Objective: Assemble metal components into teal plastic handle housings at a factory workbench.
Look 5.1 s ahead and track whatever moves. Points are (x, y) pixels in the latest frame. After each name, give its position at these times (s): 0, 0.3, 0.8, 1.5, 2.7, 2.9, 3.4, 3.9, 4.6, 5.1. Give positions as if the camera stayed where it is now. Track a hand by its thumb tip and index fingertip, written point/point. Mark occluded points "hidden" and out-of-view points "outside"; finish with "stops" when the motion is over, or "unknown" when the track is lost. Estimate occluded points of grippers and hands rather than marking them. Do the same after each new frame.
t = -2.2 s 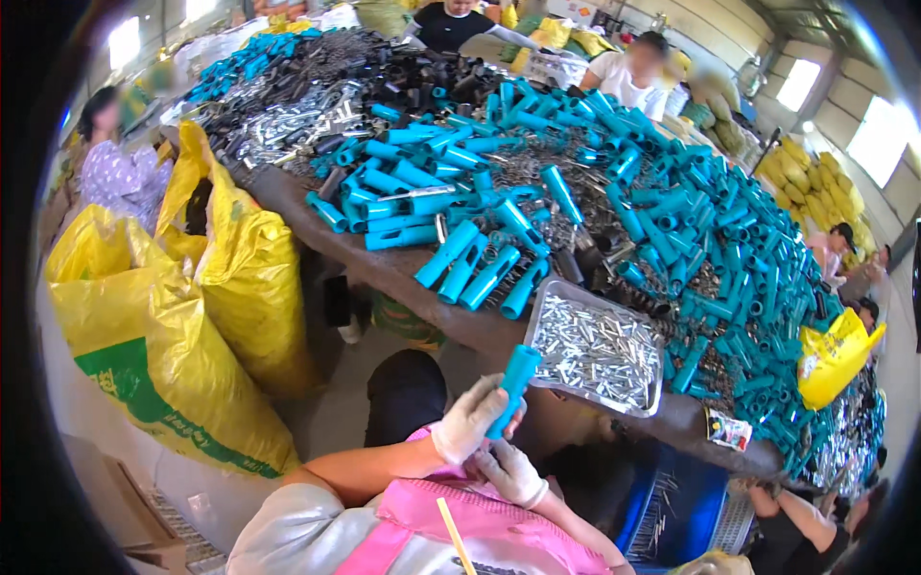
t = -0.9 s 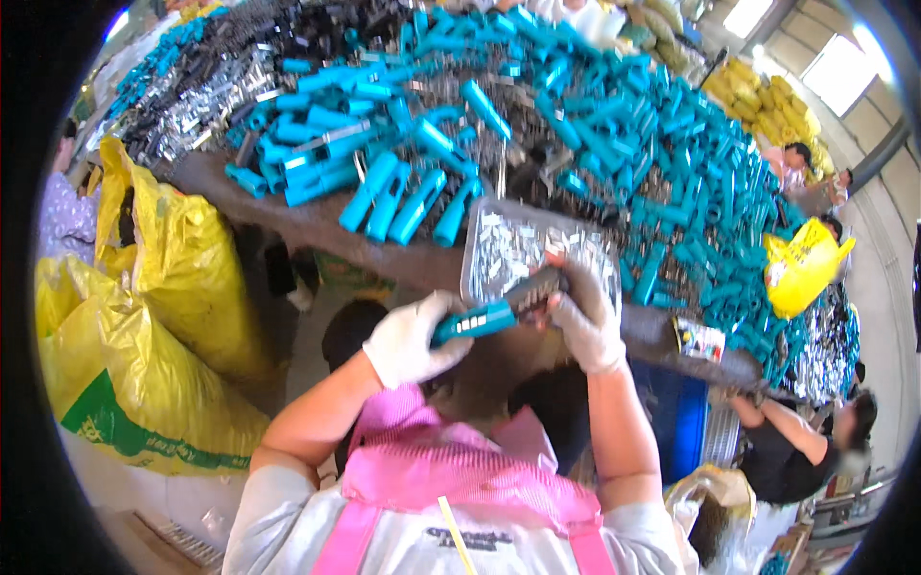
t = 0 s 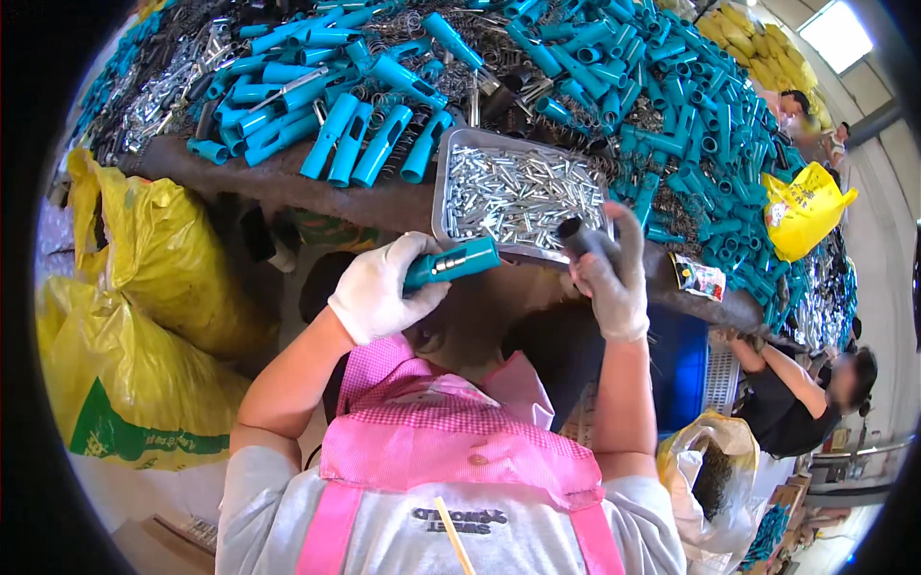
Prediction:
teal slotted tube housing: (452, 264) (455, 302) (435, 257) (405, 261) (475, 275) (471, 236) (466, 130) (484, 141) (515, 163) (451, 299)
black grip sleeve with white lettering: (587, 244) (501, 303) (445, 251) (408, 256) (474, 283) (473, 248) (467, 135) (485, 147) (516, 169) (461, 295)
teal pistol-grip handle: hidden hidden hidden hidden hidden hidden hidden hidden (631, 147) (638, 246)
black ribbed grip: hidden hidden hidden hidden hidden hidden (779, 156) (783, 157) (656, 118) (643, 168)
coil spring: hidden hidden hidden hidden (483, 246) (474, 203) (455, 81) hidden hidden (508, 267)
thin wooden stick: (453, 535) (453, 535) (453, 535) (453, 535) (583, 481) (593, 260) hidden hidden hidden hidden
left hand: (440, 290)/(432, 258) (461, 324)/(467, 287) (446, 282)/(432, 231) (427, 285)/(409, 248) (494, 308)/(484, 275) (495, 279)/(486, 248) (484, 143)/(468, 142) (536, 108)/(530, 114) (535, 197)/(525, 184) (470, 318)/(457, 281)
right hand: (584, 256)/(604, 209) (493, 318)/(494, 282) (472, 165)/(478, 178) (502, 140)/(498, 137) (628, 457)/(616, 433) (649, 249)/(659, 206) (763, 168)/(775, 170) (763, 147)/(768, 146) (655, 152)/(650, 128) (642, 275)/(618, 251)

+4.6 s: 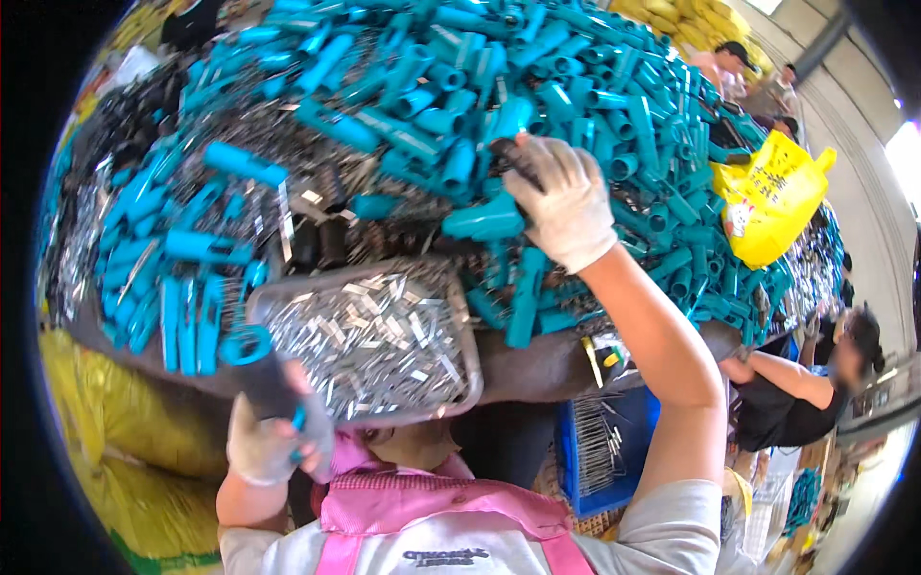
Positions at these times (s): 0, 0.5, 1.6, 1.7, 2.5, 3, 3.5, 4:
teal slotted tube housing: (265, 377) (313, 467) (328, 502) (310, 491) (301, 500) (283, 496) (257, 468) (224, 426)
black grip sleeve with white lettering: (266, 385) (319, 463) (362, 499) (348, 490) (321, 491) (294, 486) (367, 505) (284, 467)
teal pistol-grip handle: (492, 216) (458, 434) (415, 507) (396, 507) (338, 508) (341, 447) (433, 499) (356, 506)
black ribbed grip: (518, 162) (491, 268) stops
left hand: (282, 431)/(301, 380) (334, 484)/(313, 448) (350, 513)/(347, 490) (326, 495)/(327, 477) (329, 513)/(317, 485) (323, 511)/(308, 483) (359, 521)/(352, 496) (225, 439)/(193, 418)
right hand: (534, 208)/(512, 181) (461, 479)/(447, 426) (409, 530)/(404, 523) (396, 513)/(388, 499) (364, 572)/(331, 531) (379, 540)/(349, 495) (368, 499)/(329, 474) (359, 498)/(329, 470)

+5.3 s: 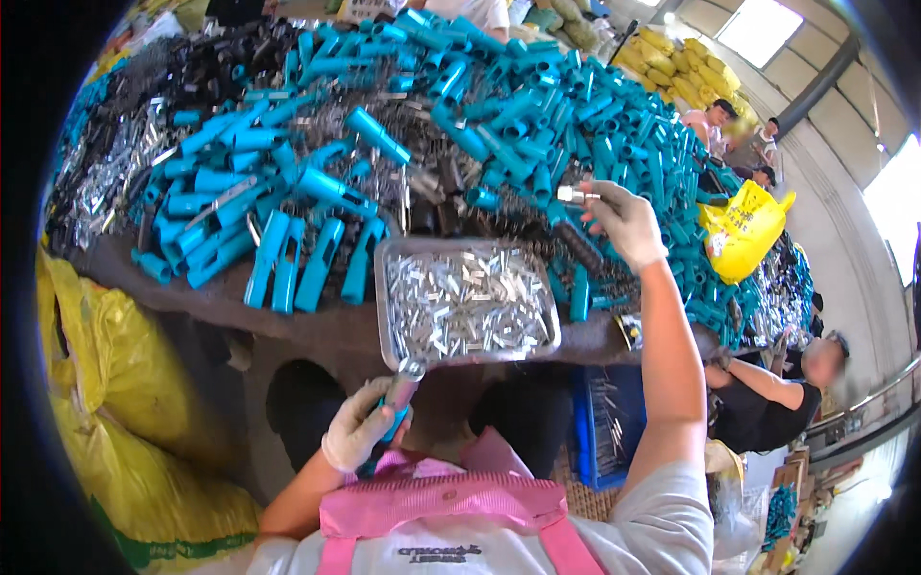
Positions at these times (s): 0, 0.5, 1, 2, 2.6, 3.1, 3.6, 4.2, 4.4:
teal slotted tube housing: (389, 421) (413, 440) (416, 466) (422, 451) (418, 437) (411, 440) (403, 442) (391, 453) (400, 446)
teal pistol-grip handle: (368, 463) (338, 449) (356, 497) (331, 454) (298, 418) (291, 428) (282, 435) (284, 449) (279, 439)
short metal nozzle: (576, 196) (493, 414) (501, 448) (497, 434) (495, 423) (478, 425) (474, 429) (469, 444) (471, 428)
left hand: (392, 413)/(409, 392) (431, 447)/(441, 426) (435, 469)/(450, 455) (445, 463)/(456, 447) (436, 444)/(443, 422) (428, 446)/(431, 423) (422, 453)/(418, 424) (416, 466)/(413, 442) (419, 451)/(416, 429)
right hand: (593, 207)/(584, 192) (517, 409)/(491, 405) (509, 456)/(490, 444) (509, 450)/(494, 423) (501, 440)/(486, 425) (485, 435)/(472, 405) (477, 434)/(461, 412) (470, 440)/(461, 426) (477, 421)/(466, 420)

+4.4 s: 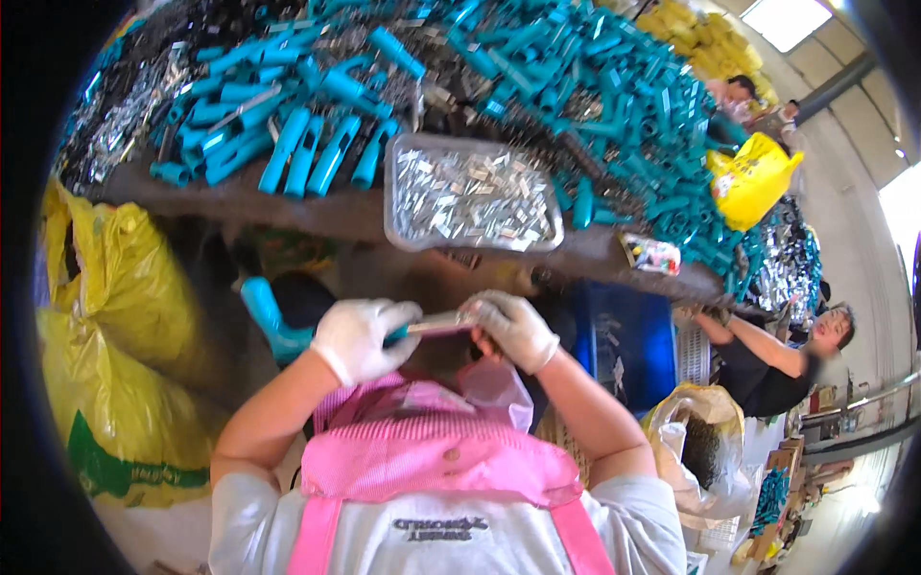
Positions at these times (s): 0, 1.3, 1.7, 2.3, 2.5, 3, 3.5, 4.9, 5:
teal pistol-grip handle: (273, 325) (472, 362) (451, 379) (428, 362) (396, 336) hidden hidden hidden hidden
left hand: (413, 341)/(412, 318) (355, 278)/(358, 280) (434, 379)/(433, 376) (413, 371)/(408, 374) (393, 338)/(395, 343) (427, 313)/(422, 321) (416, 309)/(412, 315) stops
right hand: (473, 309)/(462, 313) (461, 381)/(465, 352) (454, 394)/(456, 372) (438, 375)/(441, 355) (408, 347)/(413, 336) (424, 361)/(432, 355) (419, 357)/(425, 350) (410, 350)/(424, 336) (411, 350)/(426, 336)

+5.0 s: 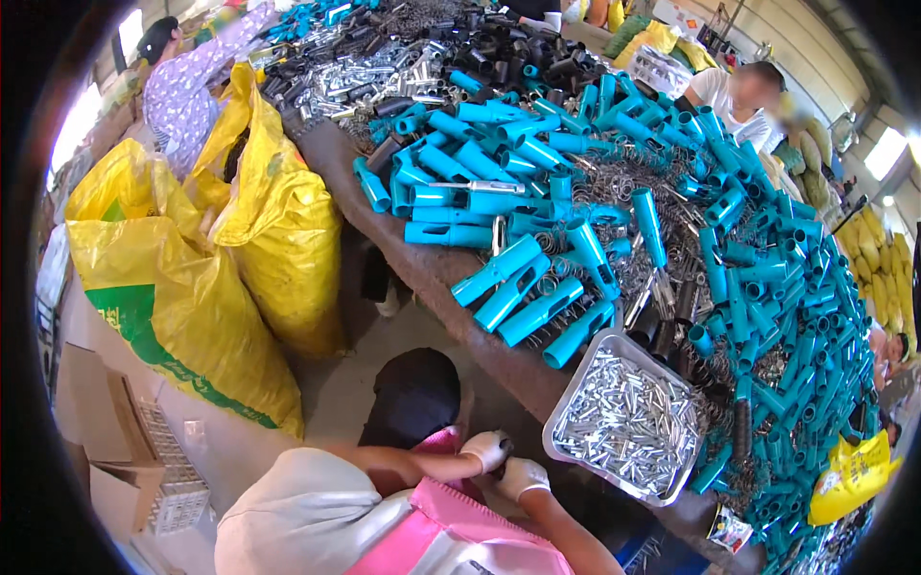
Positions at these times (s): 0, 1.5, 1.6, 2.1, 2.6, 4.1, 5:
teal pistol-grip handle: hidden hidden hidden hidden hidden (510, 472) outside
left hand: (512, 444)/(506, 448) (502, 439)/(497, 439) (499, 442)/(496, 440) (508, 440)/(501, 438) (510, 440)/(503, 440) (496, 441)/(508, 440) (544, 547)/(558, 546)
right hand: (484, 478)/(504, 473) (482, 472)/(497, 468) (482, 473)/(502, 468) (494, 471)/(501, 472) (492, 474)/(500, 471) (522, 501)/(536, 491) outside

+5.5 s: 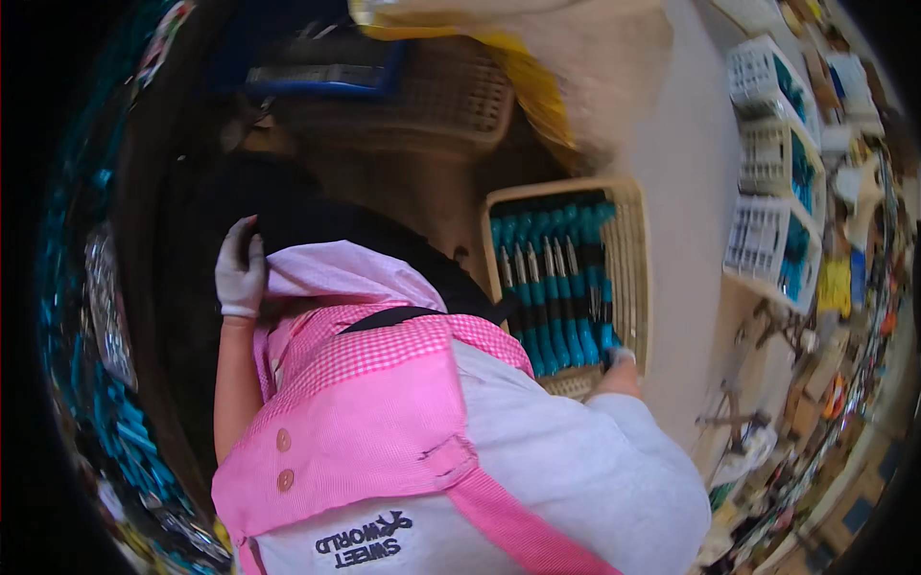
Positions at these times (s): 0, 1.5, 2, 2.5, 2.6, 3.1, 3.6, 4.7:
slim metal rod: hidden hidden (66, 305) (61, 296) (77, 286) (81, 261) (95, 317) (158, 306)
shiny metal sleeve tube: hidden hidden hidden hidden hidden hidden (107, 355) (167, 346)
left hand: (252, 238)/(248, 217) (116, 370)/(103, 370) (118, 375)/(101, 376) (79, 316)/(77, 312) (81, 289)/(83, 283) (65, 306)/(68, 302) (116, 377)/(108, 364) (176, 370)/(157, 344)
right hand: (594, 347)/(594, 350) (73, 321)/(71, 319) (60, 293)/(60, 286) (67, 297)/(70, 289) (82, 291)/(85, 283) (86, 270)/(85, 257) (100, 303)/(86, 304) (165, 289)/(147, 294)

